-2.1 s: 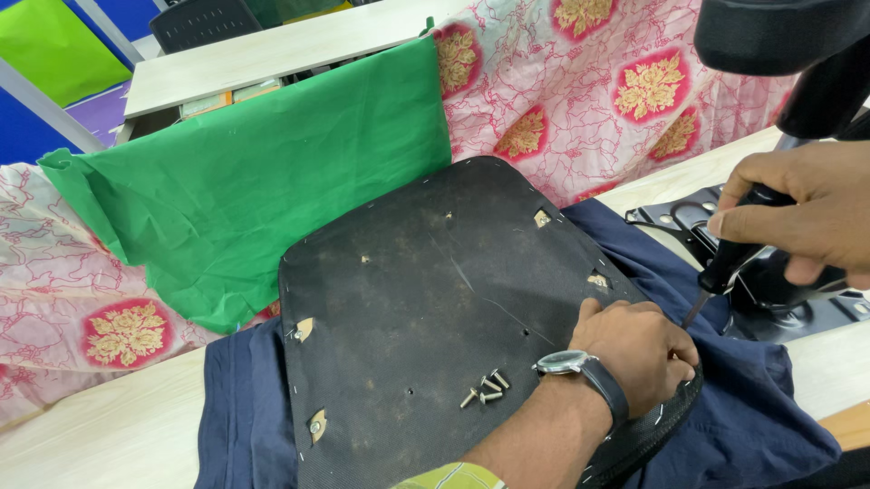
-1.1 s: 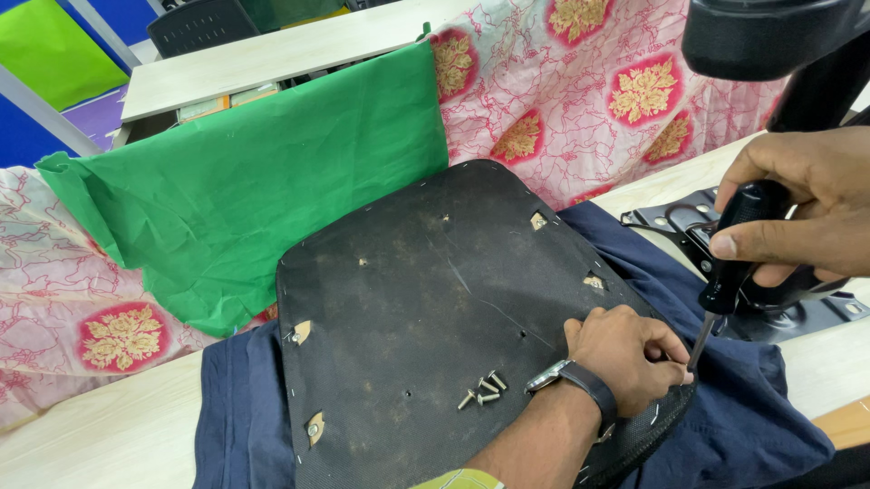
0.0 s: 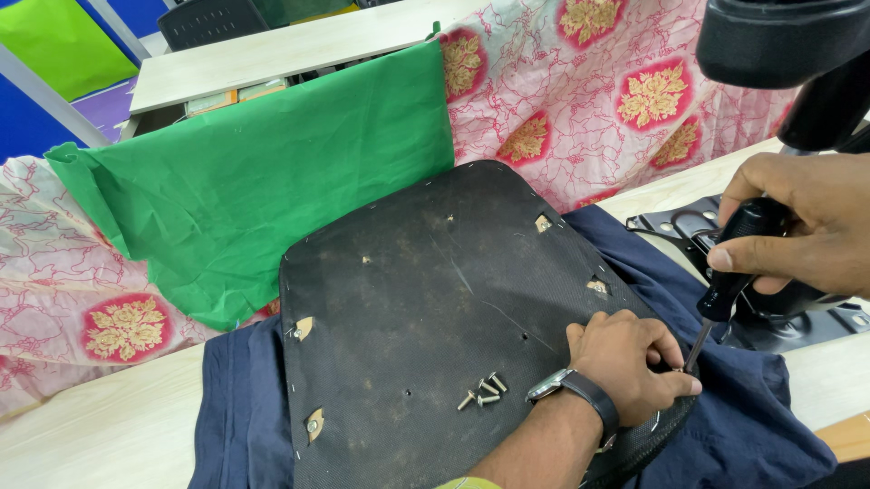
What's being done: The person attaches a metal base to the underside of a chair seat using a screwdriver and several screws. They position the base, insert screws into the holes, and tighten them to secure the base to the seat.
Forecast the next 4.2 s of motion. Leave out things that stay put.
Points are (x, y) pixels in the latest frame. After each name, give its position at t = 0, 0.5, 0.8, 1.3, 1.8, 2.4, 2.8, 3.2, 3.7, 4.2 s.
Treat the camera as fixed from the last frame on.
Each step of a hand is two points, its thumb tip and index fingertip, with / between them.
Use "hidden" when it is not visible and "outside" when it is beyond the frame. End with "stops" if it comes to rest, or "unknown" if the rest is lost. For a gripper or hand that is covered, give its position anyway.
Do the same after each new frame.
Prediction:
black-handled screwdriver: (720, 295) (721, 290) (724, 293) (725, 289) (734, 297) (725, 299) (729, 296) (750, 307) (733, 300) (729, 298)
left hand: (697, 393)/(673, 380) (705, 392)/(673, 378) (693, 386)/(687, 376) (692, 388)/(688, 377) (699, 392)/(673, 383) (701, 394)/(671, 384) (711, 397)/(677, 354) (695, 389)/(687, 380) (699, 387)/(684, 375) (695, 389)/(678, 385)
right hand: (709, 258)/(734, 223) (738, 262)/(710, 243) (734, 245)/(730, 222) (744, 266)/(729, 236) (716, 226)/(776, 225) (757, 256)/(761, 234) (765, 264)/(718, 236) (753, 269)/(738, 241) (737, 251)/(761, 233) (726, 247)/(767, 221)

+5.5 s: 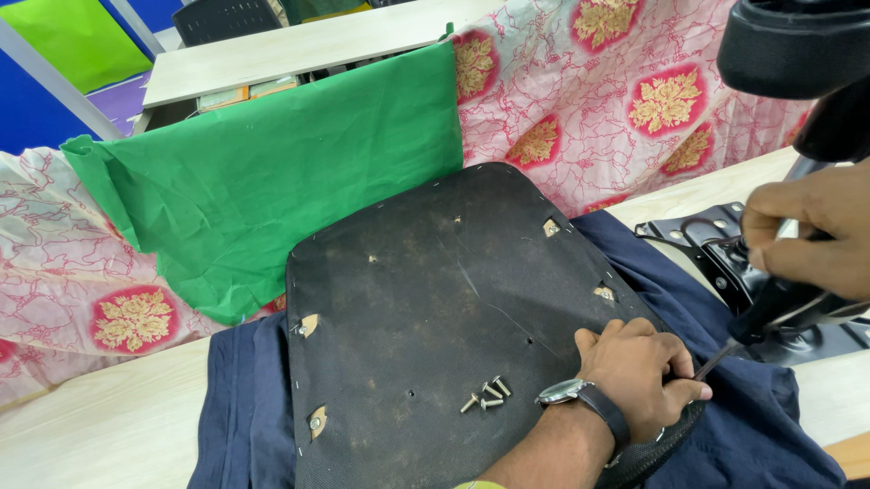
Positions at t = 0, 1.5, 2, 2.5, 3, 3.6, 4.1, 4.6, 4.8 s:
black-handled screwdriver: (760, 315) (741, 318) (745, 309) (750, 314) (740, 309) (745, 313) (743, 317) (730, 315) (734, 316)
left hand: (708, 397)/(683, 394) (707, 398)/(691, 395) (700, 403)/(692, 390) (710, 392)/(693, 389) (702, 390)/(696, 392) (735, 379)/(704, 372) (720, 381)/(714, 371) (711, 378)/(713, 371) (729, 372)/(705, 360)
right hand: (760, 267)/(770, 250) (722, 265)/(761, 267) (764, 279)/(772, 248) (734, 268)/(788, 262) (767, 287)/(769, 253) (728, 263)/(798, 266) (790, 309)/(773, 280) (723, 311)/(747, 283) (775, 319)/(713, 292)

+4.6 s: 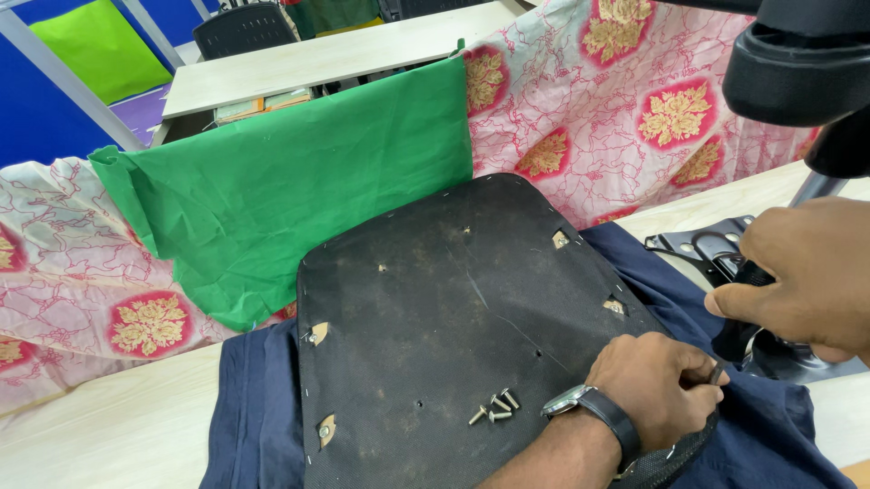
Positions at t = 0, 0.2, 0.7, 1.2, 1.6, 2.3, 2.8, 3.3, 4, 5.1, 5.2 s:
black-handled screwdriver: (738, 330) (741, 331) (748, 322) (746, 338) (739, 341) (747, 320) (759, 339) (741, 342) (753, 332) (743, 323) (739, 326)
left hand: (719, 394)/(721, 386) (736, 388)/(712, 375) (741, 373)/(723, 374) (739, 380)/(721, 386) (734, 379)/(740, 379) (778, 377)/(724, 362) (789, 385)/(755, 368) (768, 383)/(772, 361) (803, 376)/(739, 369) (759, 369)/(706, 359) (781, 366)/(715, 338)
right hand: (730, 326)/(755, 298) (783, 334)/(721, 307) (758, 321)/(763, 278) (762, 337)/(776, 293) (735, 326)/(761, 290) (760, 336)/(776, 293) (773, 354)/(780, 314) (736, 337)/(794, 338) (786, 350)/(806, 333) (780, 340)/(751, 299) (765, 346)/(749, 308)

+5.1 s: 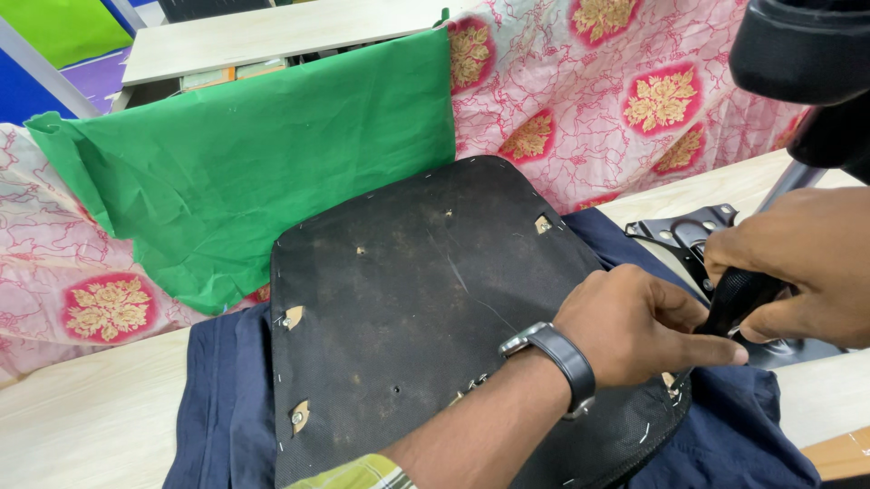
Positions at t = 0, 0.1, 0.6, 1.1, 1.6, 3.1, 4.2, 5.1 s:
black-handled screwdriver: (723, 316) (719, 320) (715, 307) (717, 322) (742, 321) (716, 322) (729, 327) (713, 340)
left hand: (737, 364)/(685, 353) (759, 362)/(695, 332) (747, 368)/(681, 374) (736, 366)/(712, 355) (758, 365)/(720, 324) (733, 359)/(683, 359) (741, 372)/(731, 366) (730, 376)/(714, 362)
right hand: (757, 334)/(731, 292) (742, 340)/(729, 301) (716, 335)/(748, 303) (700, 316)/(757, 299) (777, 338)/(754, 295) (741, 349)/(749, 302) (765, 345)/(769, 317) (724, 352)/(701, 352)

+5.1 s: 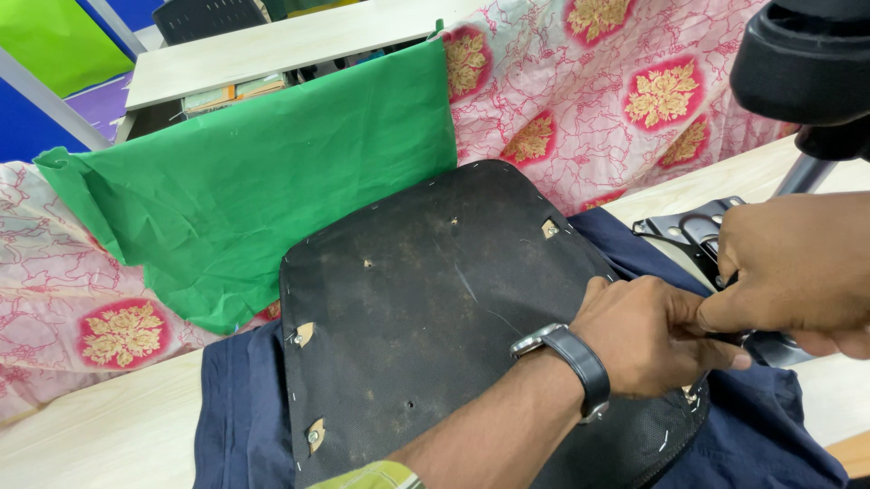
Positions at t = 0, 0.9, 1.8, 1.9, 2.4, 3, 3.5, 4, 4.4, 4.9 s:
black-handled screwdriver: (727, 334) (730, 319) (747, 329) (749, 329) (735, 337) (773, 329) (744, 316) (624, 300) (561, 358) (530, 360)
left hand: (746, 370)/(729, 356) (760, 367)/(703, 367) (750, 367)/(755, 343) (755, 368)/(761, 337) (783, 372)/(742, 362) (780, 371)/(754, 353) (781, 383)/(713, 369) (566, 378)/(548, 343) (519, 412)/(492, 343) (468, 432)/(418, 372)
right hand: (739, 346)/(715, 346) (761, 345)/(772, 319) (782, 339)/(777, 289) (767, 346)/(775, 299) (751, 335)/(783, 301) (766, 339)/(814, 325) (748, 330)/(792, 292) (645, 317)/(691, 318) (580, 416)/(615, 385) (566, 393)/(577, 366)

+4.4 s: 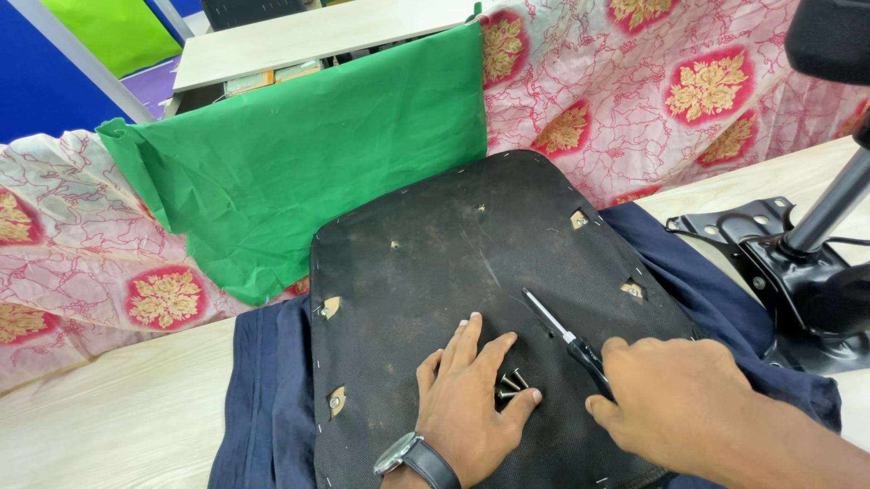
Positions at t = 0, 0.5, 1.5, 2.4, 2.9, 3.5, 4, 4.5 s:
black-handled screwdriver: (579, 350) (547, 351) (545, 347) (548, 334) (545, 329) (536, 310) (503, 317) (493, 315)
left hand: (533, 401)/(509, 332) (480, 417)/(435, 356) (465, 436)/(410, 365) (421, 403)/(390, 360) (424, 397)/(385, 359) (430, 395)/(371, 358) (455, 419)/(446, 370) (478, 398)/(478, 362)
right hand: (595, 409)/(634, 380) (582, 386)/(595, 359) (576, 370)/(573, 329) (578, 359)/(581, 322) (569, 353)/(575, 321) (562, 336)/(573, 300) (525, 341)/(533, 300) (524, 356)/(522, 300)

